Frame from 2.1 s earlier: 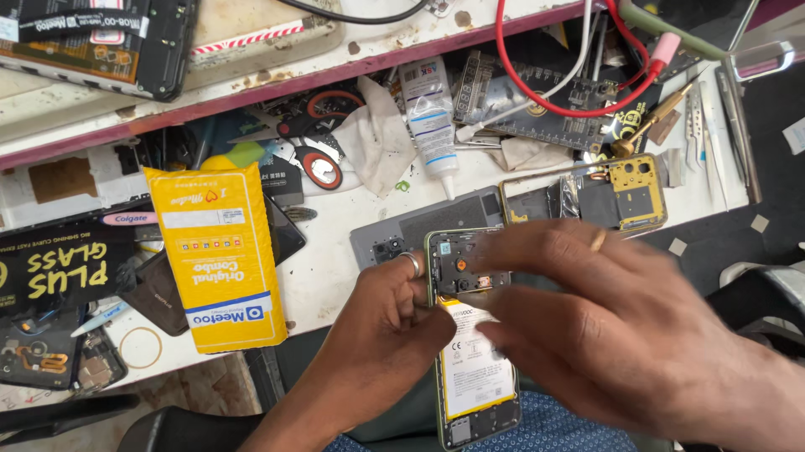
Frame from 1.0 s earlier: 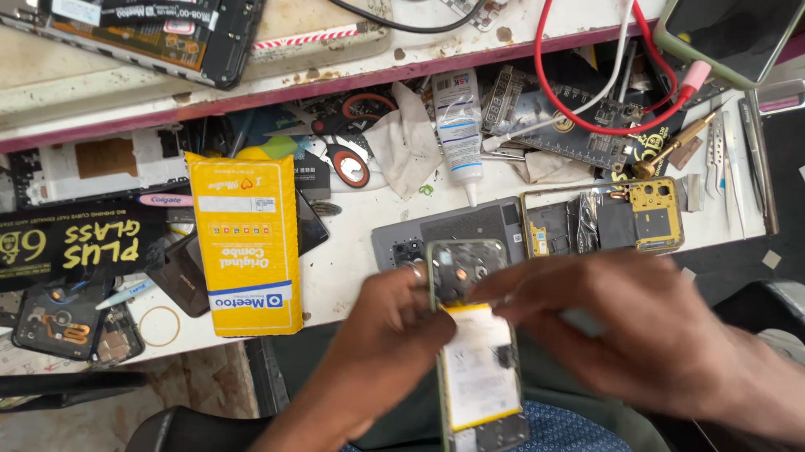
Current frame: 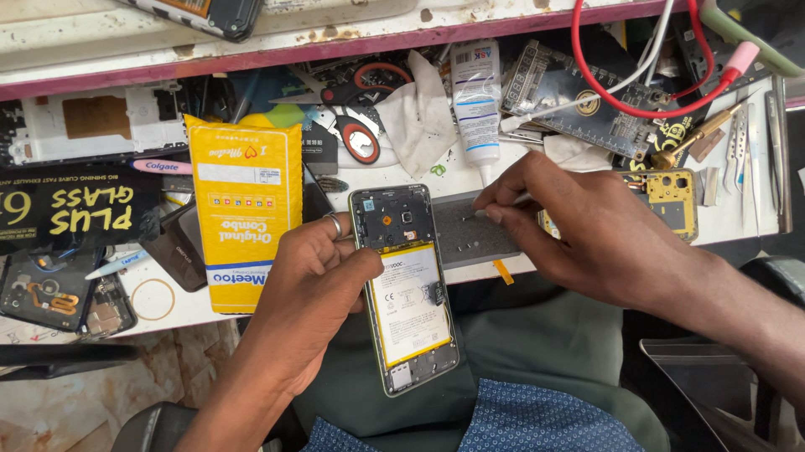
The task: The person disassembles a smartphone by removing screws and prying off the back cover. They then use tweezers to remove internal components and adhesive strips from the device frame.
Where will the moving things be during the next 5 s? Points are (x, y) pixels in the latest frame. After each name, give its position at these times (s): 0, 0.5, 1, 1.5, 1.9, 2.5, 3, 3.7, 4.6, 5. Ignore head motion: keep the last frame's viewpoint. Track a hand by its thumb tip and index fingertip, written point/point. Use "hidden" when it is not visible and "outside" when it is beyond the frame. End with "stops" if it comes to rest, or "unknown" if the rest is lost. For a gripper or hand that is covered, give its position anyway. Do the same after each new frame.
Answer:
opened smartphone with exposed battery: (405, 289) (432, 294) (446, 298) (447, 297) (447, 299) (446, 310) (452, 317) (472, 300) (412, 235) (430, 254)
silver precision screwdriver with red cap: (516, 202) (562, 192) (541, 198) (537, 197) (536, 202) (512, 244) (526, 238) (548, 249) (563, 233) (589, 222)
left hand: (377, 261)/(393, 236) (400, 265)/(419, 243) (410, 269)/(430, 246) (410, 266)/(429, 244) (411, 267)/(431, 243) (424, 286)/(439, 252) (426, 284)/(439, 254) (442, 260)/(455, 235) (388, 204)/(404, 188) (416, 223)/(433, 203)
right hand: (503, 226)/(512, 197) (558, 197)/(588, 168) (535, 202)/(561, 175) (532, 200)/(558, 173) (530, 211)/(556, 184) (510, 284)/(509, 229) (492, 272)/(510, 195) (546, 258)/(559, 234) (531, 251)/(551, 231) (564, 232)/(601, 208)

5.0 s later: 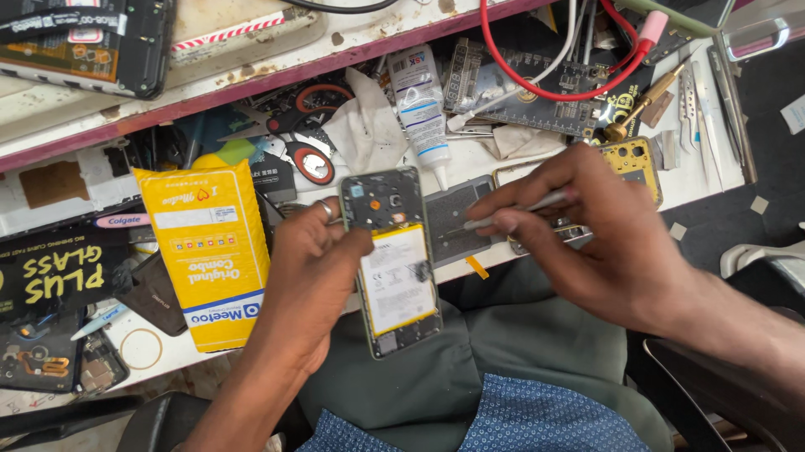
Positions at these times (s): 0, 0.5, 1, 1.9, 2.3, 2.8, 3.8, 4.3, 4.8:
opened smartphone with exposed battery: (391, 262) (438, 295) (444, 303) (444, 301) (440, 301) stops
silver precision screwdriver with red cap: (528, 208) (558, 181) (552, 186) (548, 188) (545, 189) (544, 182) (552, 188) (551, 192) (575, 189)
left hand: (371, 235)/(387, 212) (416, 261)/(433, 237) (425, 267)/(443, 248) (438, 270)/(452, 249) (446, 247)/(452, 249) (444, 242)/(451, 253) (444, 239)/(451, 255) (446, 241)/(454, 251) (443, 236)/(454, 242)
right hand: (508, 222)/(536, 193) (545, 185)/(578, 151) (538, 189)/(573, 154) (538, 195)/(566, 158) (536, 196)/(566, 158) (536, 183)/(558, 149) (547, 190)/(578, 156) (547, 195)/(576, 159) (564, 182)/(613, 152)

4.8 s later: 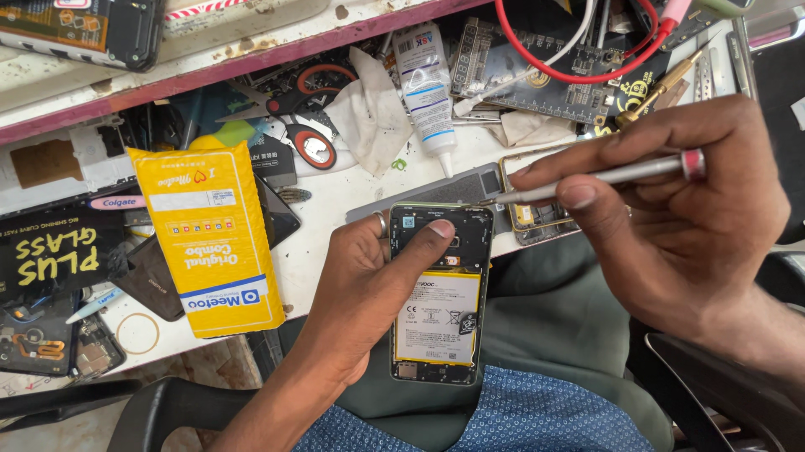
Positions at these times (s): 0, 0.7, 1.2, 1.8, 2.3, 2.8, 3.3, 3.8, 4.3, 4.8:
opened smartphone with exposed battery: (438, 295) (437, 298) (437, 303) (446, 328) (445, 340) (456, 356) (347, 302) (341, 300) (371, 287) (402, 299)
silver precision screwdriver with red cap: (589, 182) (593, 213) (576, 234) (550, 229) (529, 224) (513, 240) (488, 206) (465, 219) (509, 172) (495, 169)
left hand: (445, 229)/(456, 235) (446, 236)/(458, 229) (444, 242)/(452, 241) (454, 246)/(456, 251) (455, 253)/(462, 255) (465, 273)/(467, 280) (355, 230)/(357, 232) (342, 231)/(342, 232) (357, 216)/(372, 218) (368, 219)/(402, 243)
right hand: (577, 174)/(632, 142) (577, 207)/(634, 176) (551, 246)/(590, 197) (530, 285)/(519, 255) (518, 264)/(529, 198) (499, 295)/(501, 216) (476, 233)/(485, 200) (452, 247)/(460, 216) (499, 181)/(522, 140) (488, 169)/(504, 135)

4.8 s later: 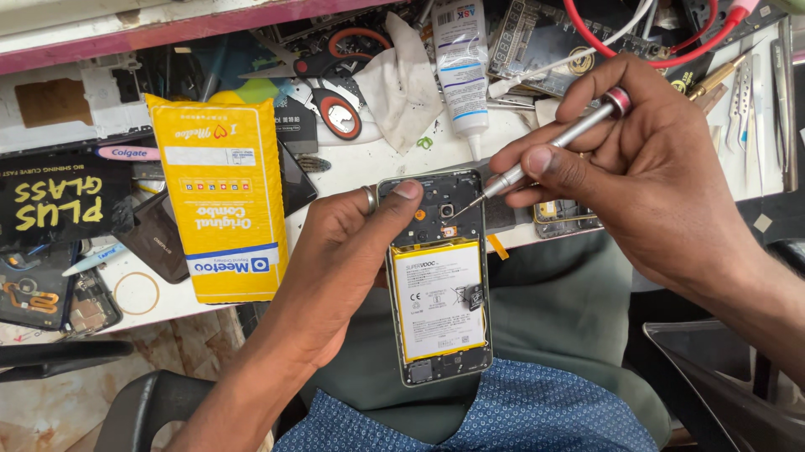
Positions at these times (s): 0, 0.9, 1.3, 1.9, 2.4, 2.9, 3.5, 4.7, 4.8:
opened smartphone with exposed battery: (435, 277) (443, 283) (445, 286) (448, 285) (454, 289) (450, 285) (454, 290) (508, 303) (498, 285)
silver precision screwdriver with red cap: (548, 152) (547, 153) (555, 152) (525, 228) (529, 231) (520, 231) (515, 230) (574, 246) (569, 235)
left hand: (411, 191)/(439, 221) (421, 193)/(449, 225) (423, 193)/(452, 228) (426, 202)/(447, 243) (434, 204)/(452, 246) (428, 201)/(448, 235) (429, 204)/(453, 243) (491, 188)/(483, 270) (465, 175)/(498, 231)
right hand: (542, 151)/(563, 118) (539, 159)/(561, 126) (536, 161)/(569, 122) (509, 239)/(539, 200) (494, 245)/(553, 207) (497, 251)/(545, 218) (494, 252)/(509, 199) (544, 290)/(621, 230) (544, 291)/(585, 258)

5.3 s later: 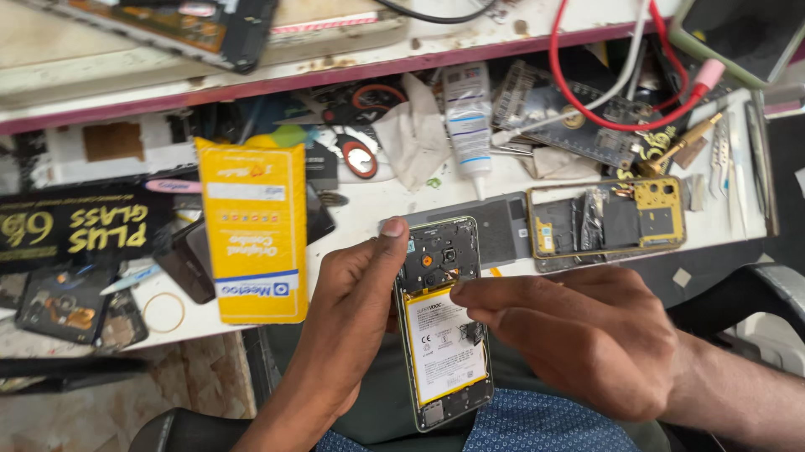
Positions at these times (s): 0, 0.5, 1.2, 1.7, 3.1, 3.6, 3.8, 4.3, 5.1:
opened smartphone with exposed battery: (444, 324) (415, 376) (469, 374) (508, 370) (493, 363) (296, 281) (284, 281) (304, 275) (321, 290)
silver precision screwdriver with red cap: (537, 231) (519, 190) (551, 268) (600, 276) (561, 254) (601, 178) (589, 182) (570, 187) (545, 194)
phone back cover, green outside and grey inside: (472, 220) (472, 220) (472, 220) (472, 220) (472, 220) (472, 220) (472, 220) (449, 249) (445, 212)
left hand: (395, 228)/(439, 272) (351, 275)/(400, 320) (416, 318)/(442, 268) (468, 319)/(500, 267) (423, 320)/(454, 270) (177, 276)/(189, 264) (173, 266)/(186, 262) (205, 237)/(224, 243) (230, 244)/(246, 228)
right hand: (498, 312)/(516, 302) (491, 191)/(484, 199) (515, 283)/(524, 293) (573, 284)/(568, 299) (534, 256)/(524, 275) (569, 120)/(568, 143) (545, 148)/(551, 159) (462, 286)/(450, 208) (489, 197)/(487, 197)

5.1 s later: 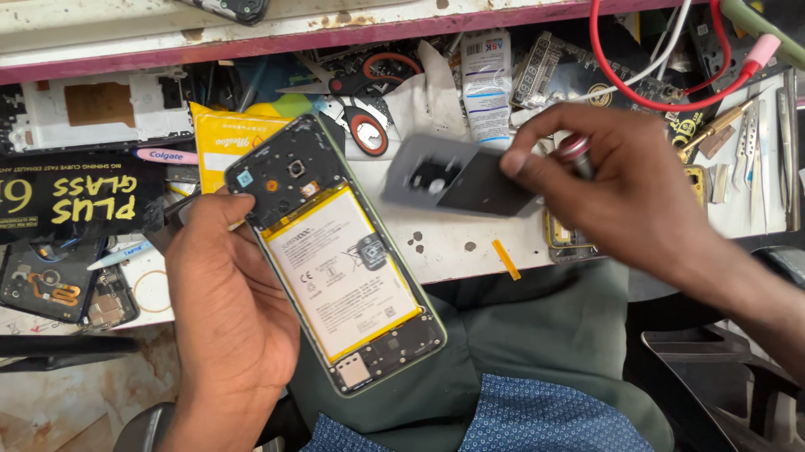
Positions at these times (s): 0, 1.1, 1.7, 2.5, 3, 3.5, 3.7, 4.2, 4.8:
opened smartphone with exposed battery: (335, 256) (417, 234) (441, 245) (453, 253) (460, 250) (464, 249) (467, 253) (477, 275) (482, 295)
silver precision screwdriver with red cap: (580, 163) (786, 208) (694, 255) (665, 303) (675, 306) (684, 331) (671, 341) (543, 372) (550, 340)
phone back cover, green outside and grey inside: (468, 180) (748, 150) (566, 195) (555, 219) (559, 220) (566, 228) (559, 240) (511, 290) (489, 302)
left hand: (238, 201)/(255, 185) (384, 125)/(458, 137) (333, 132)/(468, 160) (351, 151)/(440, 127) (358, 142)/(463, 125) (359, 147)/(457, 120) (364, 153)/(460, 127) (401, 225)/(530, 202) (461, 204)/(528, 214)
right hand: (518, 165)/(515, 166) outside/(776, 186) (618, 208)/(636, 209) (598, 238)/(621, 247) (604, 242)/(623, 249) (612, 257)/(636, 261) (605, 263)/(629, 275) (476, 381)/(535, 274) (499, 349)/(519, 294)

